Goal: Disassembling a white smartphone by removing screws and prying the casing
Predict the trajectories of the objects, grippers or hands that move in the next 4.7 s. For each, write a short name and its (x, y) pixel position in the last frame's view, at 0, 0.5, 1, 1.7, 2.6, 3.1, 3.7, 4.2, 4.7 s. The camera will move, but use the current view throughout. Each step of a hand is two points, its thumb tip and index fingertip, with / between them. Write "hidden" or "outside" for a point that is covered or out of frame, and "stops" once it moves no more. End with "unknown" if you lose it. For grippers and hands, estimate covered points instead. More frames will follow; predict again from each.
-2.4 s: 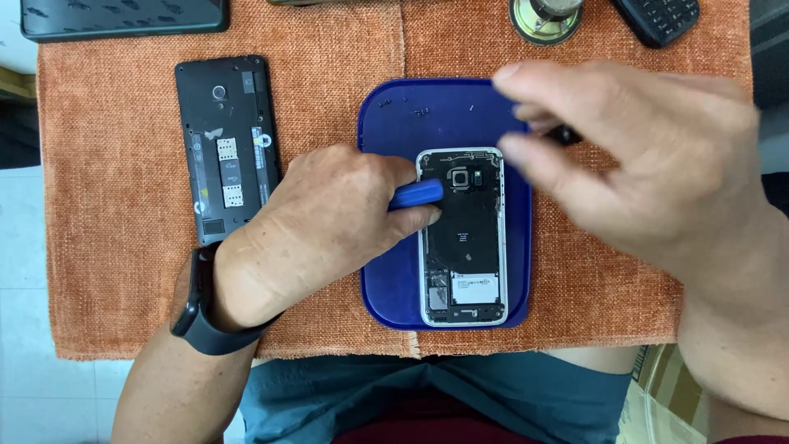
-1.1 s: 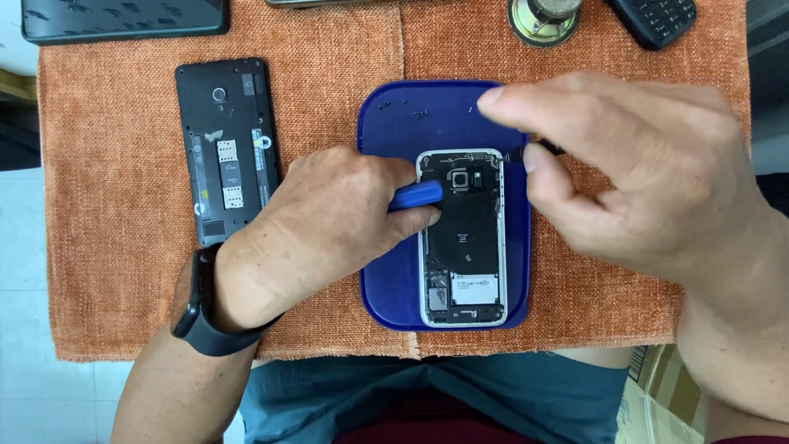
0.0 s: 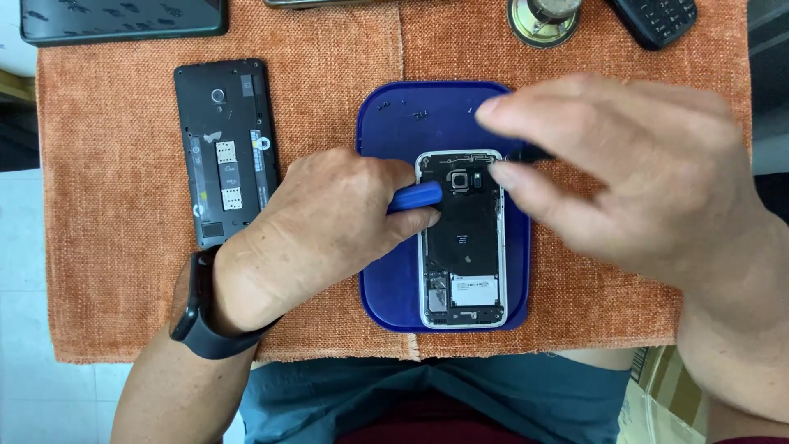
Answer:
black precision screwdriver: (535, 152) (552, 145) (538, 150) (557, 141) (535, 150) (558, 140) (557, 137) (565, 130) (558, 136)
right hand: (486, 157)/(492, 110) (527, 112)/(503, 98) (492, 146)/(494, 96) (508, 125)/(511, 84) (543, 131)/(491, 106) (550, 110)/(507, 87) (549, 126)/(510, 78) (527, 119)/(519, 64) (516, 129)/(516, 76)

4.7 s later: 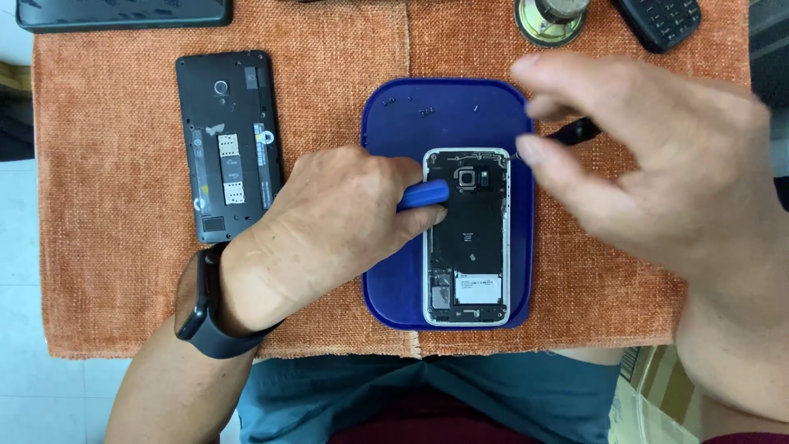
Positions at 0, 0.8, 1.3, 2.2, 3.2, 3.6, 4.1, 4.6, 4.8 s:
blue-handled screwdriver: (420, 195) (424, 195) (347, 160) (374, 122) (434, 155) (432, 153) (435, 160) (440, 167) (442, 170)
black precision screwdriver: (567, 134) (567, 135) (585, 123) (587, 121) stops
left hand: (439, 215)/(402, 200) (442, 214)/(403, 203) (354, 39)/(402, 143) (434, 123)/(431, 141) (472, 161)/(475, 153) (470, 158)/(474, 153) (467, 164)/(475, 161) (474, 170)/(478, 165) (476, 171)/(481, 169)
right hand: (524, 127)/(527, 73) (556, 132)/(530, 66) (572, 86)/(546, 46) (566, 105)/(544, 48) (563, 111)/(553, 25) (541, 108)/(560, 17) (567, 118)/(550, 27) (567, 121)/(557, 29) (571, 106)/(557, 26)

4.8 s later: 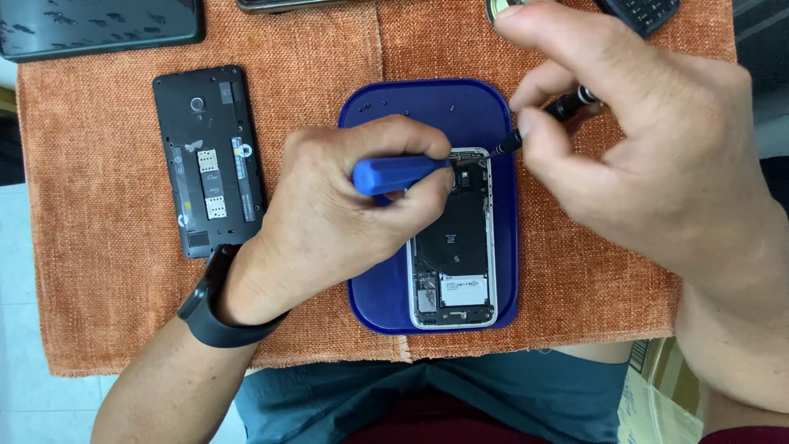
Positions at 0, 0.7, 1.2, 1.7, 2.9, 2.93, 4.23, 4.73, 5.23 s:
blue-handled screwdriver: (408, 171) (417, 183) (422, 179) (413, 168) (377, 116) (376, 116) (138, 162) (255, 302) (291, 344)
black precision screwdriver: (556, 112) (558, 111) (557, 110) (560, 107) (555, 97) (547, 101) hidden (638, 38) (652, 67)
left hand: (442, 170)/(447, 168) (454, 174)/(452, 174) (459, 167)/(453, 180) (448, 159)/(444, 167) (419, 101)/(417, 107) (419, 100)/(417, 107) (129, 131)/(119, 119) (265, 289)/(210, 303) (312, 333)/(337, 346)
right hand: (536, 98)/(509, 19) (539, 101)/(507, 24) (505, 92)/(510, 13) (550, 94)/(513, 18) (489, 110)/(479, 53) (484, 113)/(476, 56) unknown

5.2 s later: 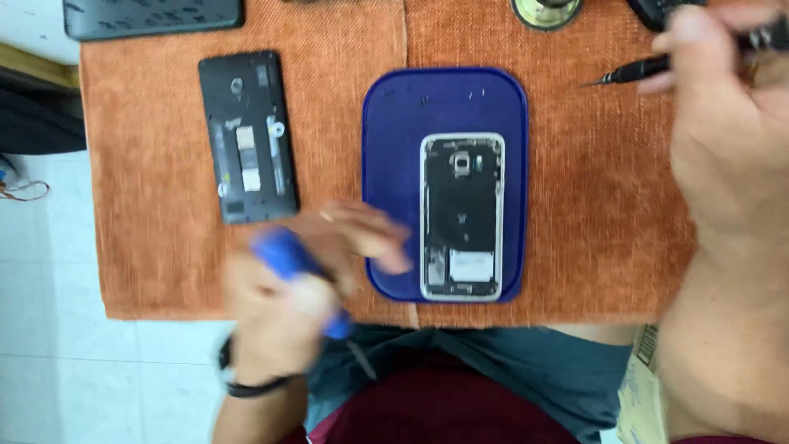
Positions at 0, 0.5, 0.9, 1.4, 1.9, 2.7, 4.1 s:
blue-handled screwdriver: (314, 294) (407, 334) stops
black precision screwdriver: (666, 63) (519, 168) (513, 165) (515, 172) (510, 181) hidden (476, 158)
left hand: (332, 281)/(352, 302) (451, 344)/(421, 329) (450, 346)/(421, 326) (453, 343)/(422, 330) (456, 340)/(421, 331) (456, 339)/(419, 331) (458, 334)/(420, 333)
right hand: (690, 14)/(693, 31) (535, 104)/(514, 86) (537, 110)/(522, 86) (533, 122)/(522, 97) (523, 127)/(513, 104) (468, 141)/(455, 121) (461, 139)/(398, 129)

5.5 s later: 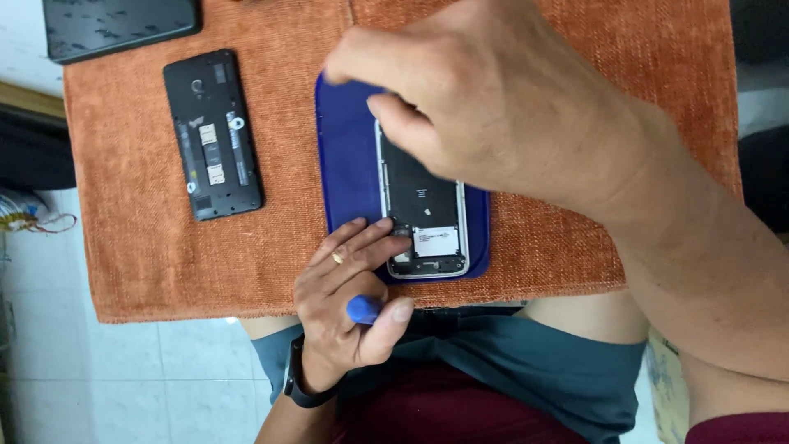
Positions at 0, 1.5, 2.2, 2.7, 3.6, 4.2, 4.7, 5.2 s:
blue-handled screwdriver: (362, 311) (311, 210) (311, 196) (317, 201) (292, 208) (298, 209) (310, 204) (314, 197)
black precision screwdriver: hidden (430, 85) (453, 105) (428, 79) (414, 95) (410, 101) (408, 106) (406, 110)
white smartphone with back removed: (422, 194) (399, 190) (396, 191) (410, 194) (353, 206) (379, 207) (415, 203) (412, 195)
left hand: (408, 299)/(382, 308) (360, 208)/(344, 237) (349, 207)/(367, 218) (354, 209)/(372, 224) (328, 213)/(337, 239) (337, 212)/(349, 234) (349, 209)/(368, 229) (353, 201)/(366, 224)
right hand: (370, 74)/(345, 84) (404, 80)/(375, 55) (539, 83)/(464, 102) (395, 80)/(369, 56) (407, 91)/(359, 71) (384, 106)/(348, 87) (361, 116)/(316, 120) (378, 101)/(325, 80)

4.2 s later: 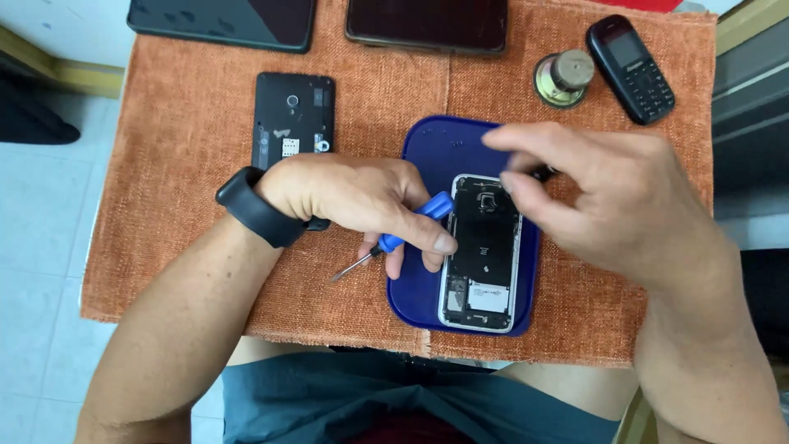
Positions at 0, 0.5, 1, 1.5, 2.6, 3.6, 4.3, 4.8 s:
black precision screwdriver: (542, 174) (537, 176) (532, 179) (527, 181) (543, 179) (532, 185) (545, 177) (534, 184)
left hand: (449, 249)/(432, 270) (443, 248)/(438, 268) (446, 241)/(433, 263) (453, 247)/(427, 269) (460, 255)/(432, 272) (453, 248)/(416, 267) stops
right hand: (510, 170)/(491, 147) (503, 175)/(480, 170) (517, 166)/(491, 140) (496, 168)/(477, 140) (514, 172)/(489, 148) (519, 180)/(481, 151) (505, 165)/(495, 139) (512, 181)/(482, 145)

